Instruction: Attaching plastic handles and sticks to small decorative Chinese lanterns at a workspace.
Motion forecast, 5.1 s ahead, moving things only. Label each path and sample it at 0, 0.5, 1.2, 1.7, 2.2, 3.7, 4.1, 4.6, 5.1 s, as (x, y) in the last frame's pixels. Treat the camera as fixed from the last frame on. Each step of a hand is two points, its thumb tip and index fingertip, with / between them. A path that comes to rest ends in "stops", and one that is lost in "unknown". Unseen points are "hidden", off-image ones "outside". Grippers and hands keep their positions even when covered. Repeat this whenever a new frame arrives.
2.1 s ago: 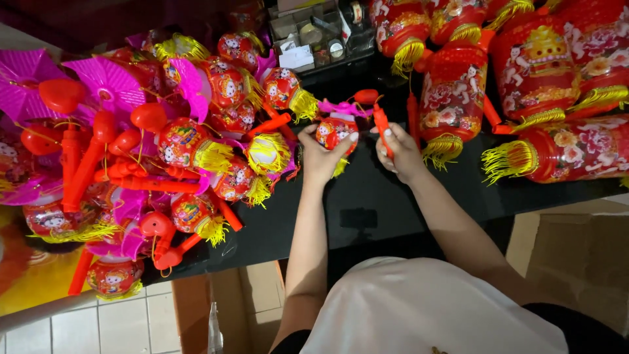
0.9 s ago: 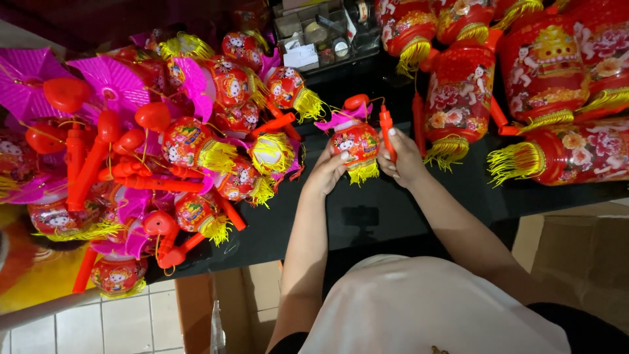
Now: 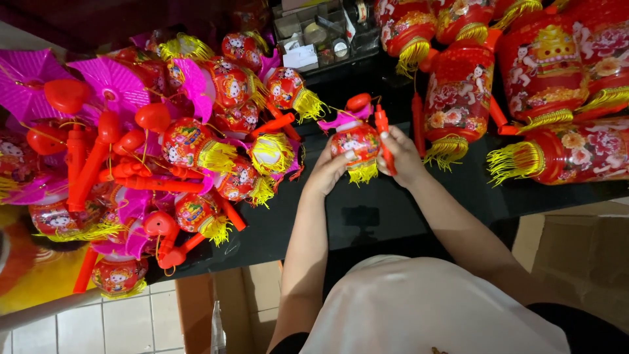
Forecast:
small red lantern with pink roof: (355, 144) (355, 163) (352, 166) (330, 156) (312, 136) stops
red plastic handle stick: (385, 140) (385, 146) (392, 149) (378, 143) (383, 141) (369, 143) (373, 143) stops
left hand: (353, 153)/(350, 130) (362, 190)/(337, 138) (373, 198)/(342, 156) (341, 163)/(318, 154) (396, 186)/(376, 163) (353, 132)/(356, 120) (351, 132)/(355, 121) stops
right hand: (383, 134)/(378, 135) (384, 169)/(380, 151) (387, 164)/(391, 148) (379, 139)/(368, 146) (385, 137)/(373, 142) (380, 152)/(384, 155) (379, 154)/(383, 161) (383, 149)/(387, 148) (382, 148)/(389, 145)

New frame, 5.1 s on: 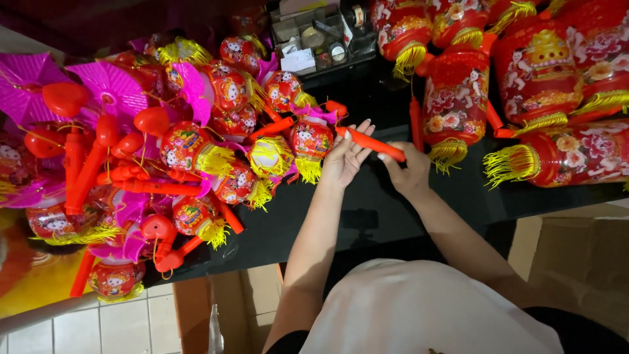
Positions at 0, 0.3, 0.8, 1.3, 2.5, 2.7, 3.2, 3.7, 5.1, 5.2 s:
red plastic handle stick: (374, 145) (374, 145) (369, 154) (358, 170) (362, 135) (370, 121) (374, 131) (384, 157) (364, 154) (365, 154)
blue and white battery: hidden hidden hidden (348, 144) hidden hidden (366, 111) (369, 116) stops
right hand: (380, 151)/(387, 148) (384, 151)/(389, 162) (377, 166)/(375, 158) (359, 176)/(359, 164) (358, 149)/(360, 134) (364, 132)/(370, 117) (365, 128)/(367, 114) (375, 159)/(380, 152) (360, 163)/(366, 153) (363, 161)/(368, 154)

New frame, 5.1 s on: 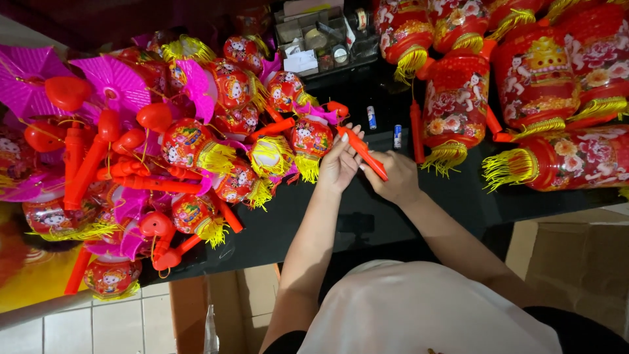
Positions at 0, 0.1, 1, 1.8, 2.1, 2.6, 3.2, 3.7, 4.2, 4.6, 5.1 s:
small red lantern with pink roof: (311, 139) (311, 139) (311, 139) (311, 139) (311, 139) (311, 139) (311, 139) (315, 142) (340, 182) (357, 197) (355, 186)
red plastic handle stick: (366, 154) (366, 154) (368, 150) (366, 149) (366, 149) (364, 150) (362, 149) (366, 143) (379, 171) (396, 149) (385, 152)
left hand: (347, 137)/(350, 127) (348, 138)/(350, 127) (350, 138)/(350, 125) (348, 137)/(348, 123) (348, 137)/(348, 124) (348, 137)/(348, 123) (350, 138)/(350, 123) (370, 161)/(361, 148) (351, 216)/(308, 147) (339, 196)/(342, 182) (365, 213)/(359, 184)
right hand: (361, 163)/(367, 153) (365, 161)/(370, 154) (369, 160)/(378, 152) (369, 155)/(379, 156) (367, 157)/(380, 158) (366, 156)/(377, 157) (364, 159)/(374, 161) (371, 153)/(375, 151) (395, 179)/(379, 175) (406, 151)/(386, 161) (381, 176)/(379, 166)

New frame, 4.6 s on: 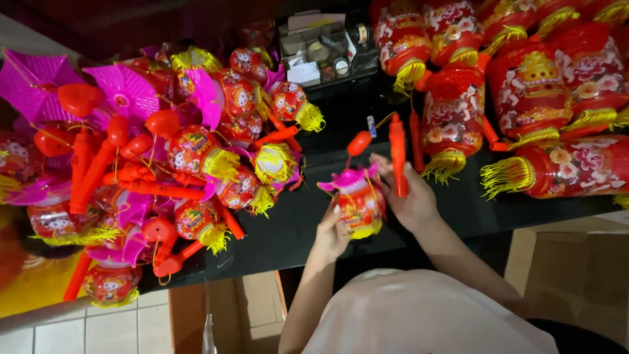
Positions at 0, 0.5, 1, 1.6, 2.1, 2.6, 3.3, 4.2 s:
small red lantern with pink roof: (359, 203) (357, 192) (353, 190) (341, 196) (269, 260) (259, 304) (262, 286) (267, 284)
red plastic handle stick: (398, 155) (386, 159) (403, 198) (370, 169) (278, 223) (247, 272) (254, 293) (264, 293)
small red lantern with pink roof: (274, 164) (274, 164) (274, 164) (274, 164) (274, 164) (274, 164) (267, 171) (320, 139)
left hand: (341, 202)/(343, 189) (366, 219)/(360, 191) (342, 209)/(349, 198) (349, 221)/(323, 199) (268, 274)/(242, 261) (234, 310)/(252, 298) (295, 284)/(279, 290) (306, 185)/(244, 178)
right hand: (407, 158)/(388, 168) (382, 183)/(380, 173) (391, 193)/(381, 185) (370, 186)/(362, 173) (286, 244)/(276, 233) (255, 304)/(255, 282) (276, 196)/(246, 151) (327, 161)/(343, 128)

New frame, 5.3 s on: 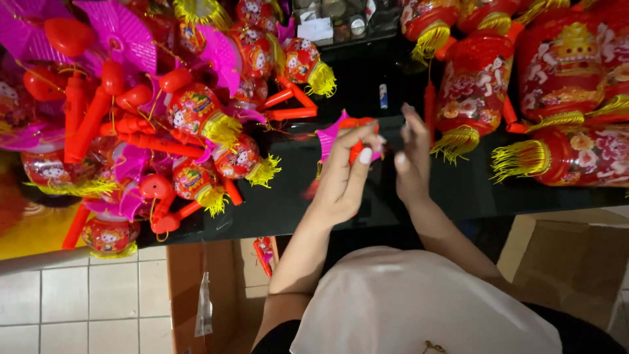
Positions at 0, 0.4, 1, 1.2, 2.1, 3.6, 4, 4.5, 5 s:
small red lantern with pink roof: (344, 141) (331, 136) (366, 152) (366, 149) (345, 117) (337, 124) stops
red plastic handle stick: (362, 146) (384, 167) (420, 120) (408, 90) (371, 100) (373, 107) (371, 103) stops
left hand: (365, 156)/(372, 125) (406, 209)/(372, 117) (316, 187)/(341, 115) (351, 170)/(359, 132) (330, 110)/(344, 110) (323, 125)/(336, 113) (326, 121)/(341, 110) (325, 119)/(341, 107) (320, 128)/(331, 118)
right hand: (398, 158)/(406, 112) (376, 198)/(375, 169) (412, 135)/(397, 127) (401, 110)/(393, 96) (373, 102)/(364, 89) (367, 104)/(373, 87) (372, 100)/(365, 93) (374, 103)/(367, 95) (373, 102)/(366, 102)

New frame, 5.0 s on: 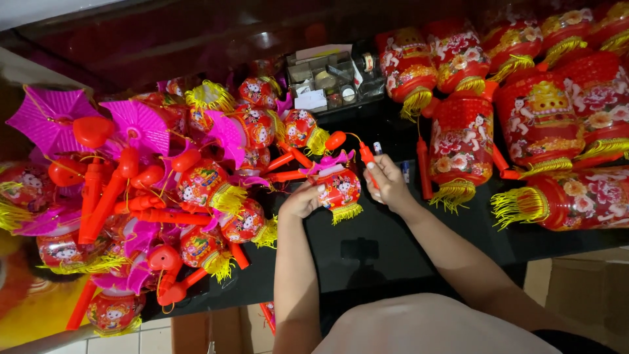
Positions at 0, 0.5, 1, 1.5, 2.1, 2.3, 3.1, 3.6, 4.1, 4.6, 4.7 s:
left hand: (322, 189)/(332, 177) (329, 185)/(340, 170) (329, 183)/(342, 167) (327, 186)/(339, 172) (328, 187)/(339, 172) (328, 186)/(340, 172) (327, 187)/(340, 172) (326, 186)/(338, 172) (328, 186)/(338, 173) (326, 185)/(339, 171) (327, 182)/(342, 169)

